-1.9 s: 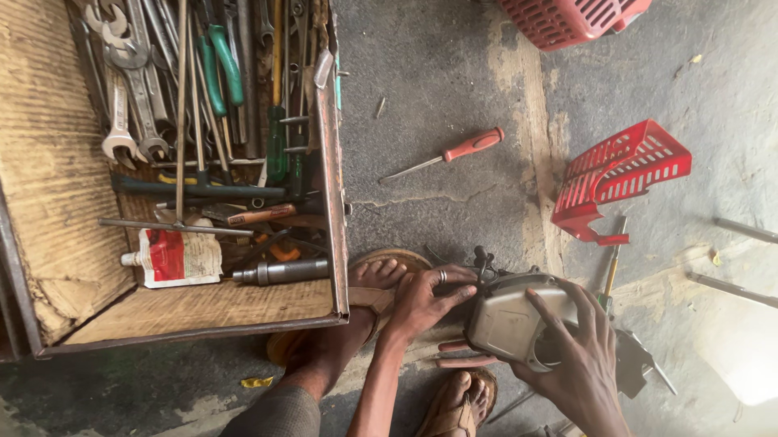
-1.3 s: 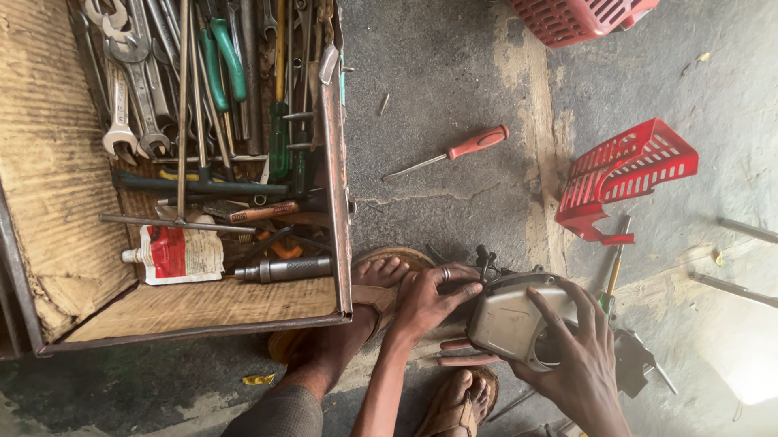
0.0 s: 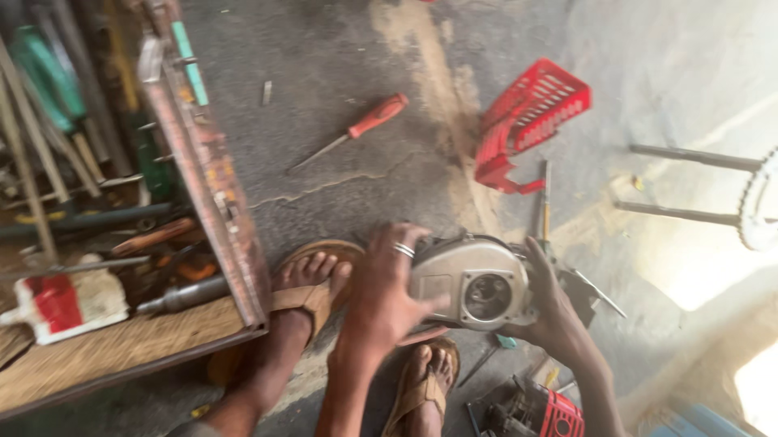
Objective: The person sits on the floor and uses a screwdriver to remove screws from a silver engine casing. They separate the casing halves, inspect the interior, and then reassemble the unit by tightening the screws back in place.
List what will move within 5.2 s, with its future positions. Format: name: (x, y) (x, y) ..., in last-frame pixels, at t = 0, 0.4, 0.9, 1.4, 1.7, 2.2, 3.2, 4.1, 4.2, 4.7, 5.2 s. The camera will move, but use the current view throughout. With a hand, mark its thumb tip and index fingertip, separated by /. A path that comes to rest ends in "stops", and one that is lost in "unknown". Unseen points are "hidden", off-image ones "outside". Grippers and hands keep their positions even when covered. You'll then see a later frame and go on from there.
silver engine casing cover: (469, 284) (503, 281) (538, 276) (556, 272) (561, 273) (555, 272) (556, 277) (588, 281) (600, 284) (601, 283) (537, 285)
left hand: (446, 303)/(423, 233) (445, 329)/(463, 229) (451, 334)/(448, 223) (465, 327)/(451, 226) (464, 327)/(453, 225) (464, 325)/(459, 224) (465, 319)/(464, 226) (450, 331)/(451, 220) (455, 335)/(455, 219) (458, 327)/(448, 226) (412, 247)/(410, 233)
right hand: (493, 332)/(531, 238) (491, 330)/(517, 247) (500, 321)/(517, 269) (511, 311)/(513, 297) (504, 315)/(513, 292) (505, 311)/(511, 291) (494, 218)/(515, 183) (550, 314)/(561, 297) (551, 313)/(559, 301) (561, 317)/(569, 303) (546, 315)/(555, 297)

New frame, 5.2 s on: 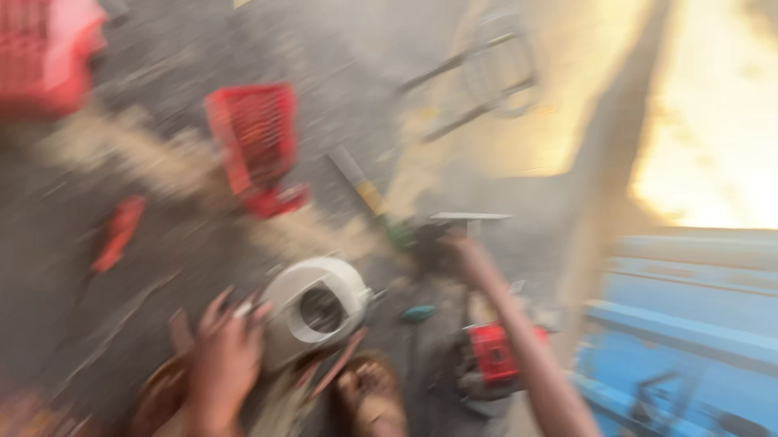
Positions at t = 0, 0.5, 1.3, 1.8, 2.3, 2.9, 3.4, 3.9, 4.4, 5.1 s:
silver engine casing cover: (311, 308) (313, 293) (317, 295) (295, 317) (295, 317) (295, 317) (295, 317) (295, 317) (295, 317) (320, 319)
left hand: (260, 317)/(258, 302) (263, 300)/(263, 278) (287, 273)/(300, 264) (292, 274)/(312, 271) (129, 345)/(129, 346) (164, 341)/(163, 338) (208, 340)/(212, 324) (322, 332)/(336, 329) (224, 338)/(232, 311) (305, 243)/(299, 252)
right hand: (442, 262)/(438, 242) (446, 261)/(441, 248) (388, 300)/(387, 286) (333, 329)/(330, 320) (384, 314)/(383, 300) (381, 318)/(377, 305) (388, 318)/(384, 306) (344, 341)/(341, 329) (361, 265)/(350, 251) (365, 246)/(361, 233)

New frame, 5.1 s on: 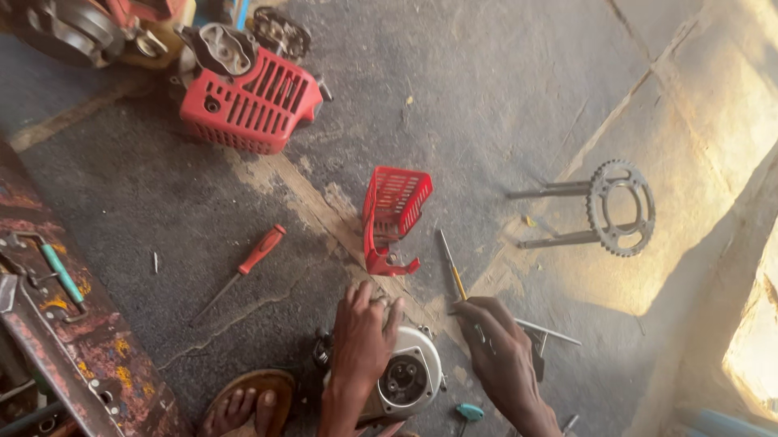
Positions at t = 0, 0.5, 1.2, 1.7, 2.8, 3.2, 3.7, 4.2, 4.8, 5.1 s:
small dark screw: hidden hidden hidden hidden (434, 337) (423, 335) (417, 331) (417, 328) stops
left hand: (401, 299)/(387, 304) (380, 307)/(368, 324) (391, 315)/(375, 323) (388, 316)/(374, 322) (390, 317)/(375, 324) (390, 316)/(377, 328) (385, 313)/(374, 321) (377, 311)/(368, 320) (331, 308)/(330, 299) (358, 323)/(355, 314)
right hand: (459, 318)/(457, 305) (432, 287)/(422, 269) (447, 327)/(440, 325) (423, 324)/(421, 329) (440, 345)/(435, 329) (439, 355)/(434, 337) (434, 348)/(423, 336) (413, 315)/(433, 339) (452, 356)/(461, 360) (465, 387)/(471, 387)

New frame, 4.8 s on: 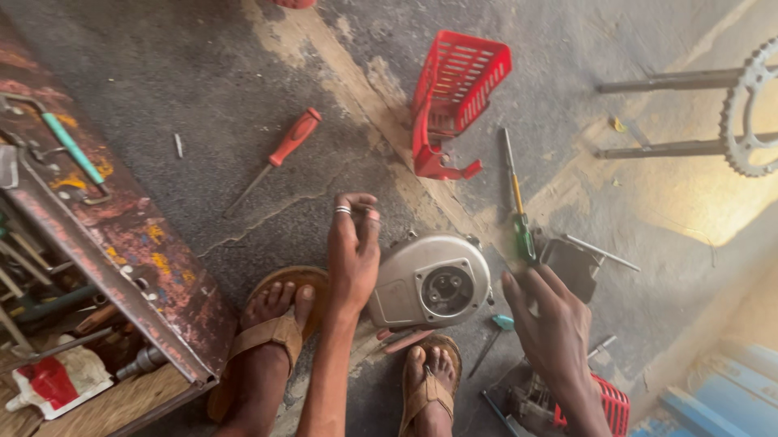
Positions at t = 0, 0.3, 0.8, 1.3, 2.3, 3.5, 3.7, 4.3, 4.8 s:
silver engine casing cover: (429, 282) (429, 282) (429, 282) (429, 282) (429, 280) (428, 279) (425, 282) (436, 270) (442, 267)
small dark screw: hidden hidden hidden (291, 232) (291, 232) (285, 241) (284, 243) (420, 284) (451, 311)
left hand: (373, 211)/(373, 201) (403, 231)/(400, 220) (338, 200)/(351, 190) (400, 237)/(410, 215) (396, 244)/(414, 232) (374, 219)/(372, 210) (293, 239)/(284, 230) (412, 291)/(413, 276) (445, 318)/(441, 306)
right hand: (506, 278)/(514, 283) (512, 309)/(517, 309) (495, 324)/(498, 314) (482, 333)/(487, 317) (455, 345)/(461, 321) (465, 300)/(495, 270) (469, 297)/(494, 270) (491, 294)/(496, 267) (532, 362)/(538, 339)

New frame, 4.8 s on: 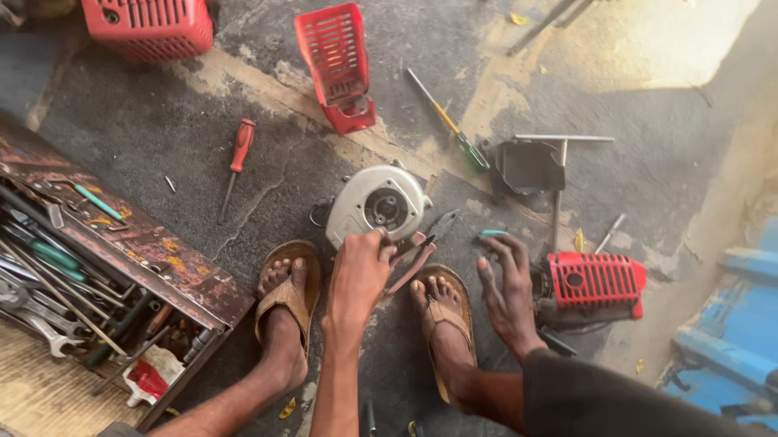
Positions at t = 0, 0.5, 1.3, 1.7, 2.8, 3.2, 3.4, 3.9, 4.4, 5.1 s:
silver engine casing cover: (377, 206) (377, 206) (377, 206) (377, 206) (362, 213) (364, 209) (368, 208) stops
teal T-handle screwdriver: (491, 245) (491, 245) (489, 249) (476, 259) (363, 256) (377, 268) (375, 252) (382, 239) (379, 248) (381, 246)
left hand: (390, 248)/(387, 242) (395, 249)/(390, 241) (401, 256)/(394, 242) (410, 259)/(392, 239) (388, 251)/(390, 230) (391, 251)/(399, 237) (398, 252)/(399, 241) (396, 248)/(398, 232) (392, 250)/(401, 232) (391, 252)/(401, 229)
right hand: (482, 261)/(485, 242) (493, 293)/(496, 276) (485, 260)/(484, 236) (477, 268)/(480, 244) (378, 262)/(361, 248) (377, 288)/(344, 257) (396, 266)/(402, 248) (406, 252)/(414, 233) (406, 257)/(394, 243) (415, 262)/(410, 255)

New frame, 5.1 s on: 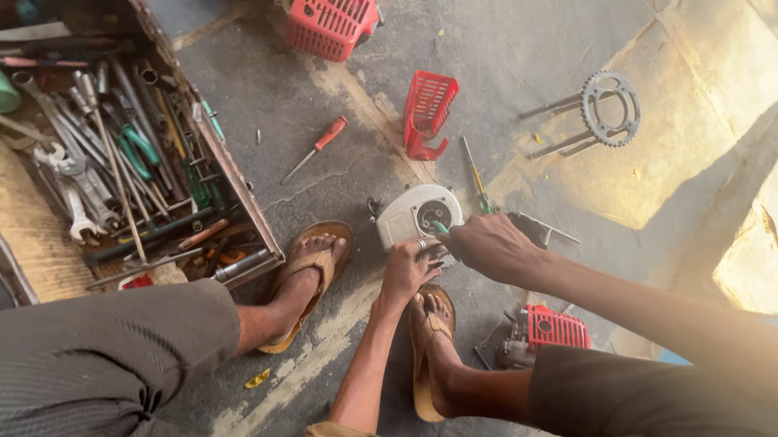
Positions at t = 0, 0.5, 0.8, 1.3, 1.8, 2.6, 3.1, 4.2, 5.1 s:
silver engine casing cover: (417, 217) (420, 211) (421, 208) (419, 197) (416, 192) (417, 195) (405, 195) (409, 198) (414, 198)
teal T-handle screwdriver: (440, 229) (441, 219) (441, 217) (437, 202) (447, 198) hidden hidden (424, 205) (426, 207)
left hand: (427, 254)/(441, 238) (431, 250)/(442, 242) (432, 249)/(445, 235) (431, 233)/(439, 225) (428, 220)/(440, 219) (429, 229)/(428, 221) (413, 232)/(418, 226) (413, 235)/(417, 226) (420, 236)/(425, 228)
right hand: (467, 244)/(459, 243) (462, 232)/(435, 217) (458, 235)/(436, 225) (464, 224)/(429, 201) (459, 219)/(434, 203) (452, 223)/(427, 208) (434, 215)/(439, 209) (438, 223)/(448, 226) (442, 225)/(449, 224)

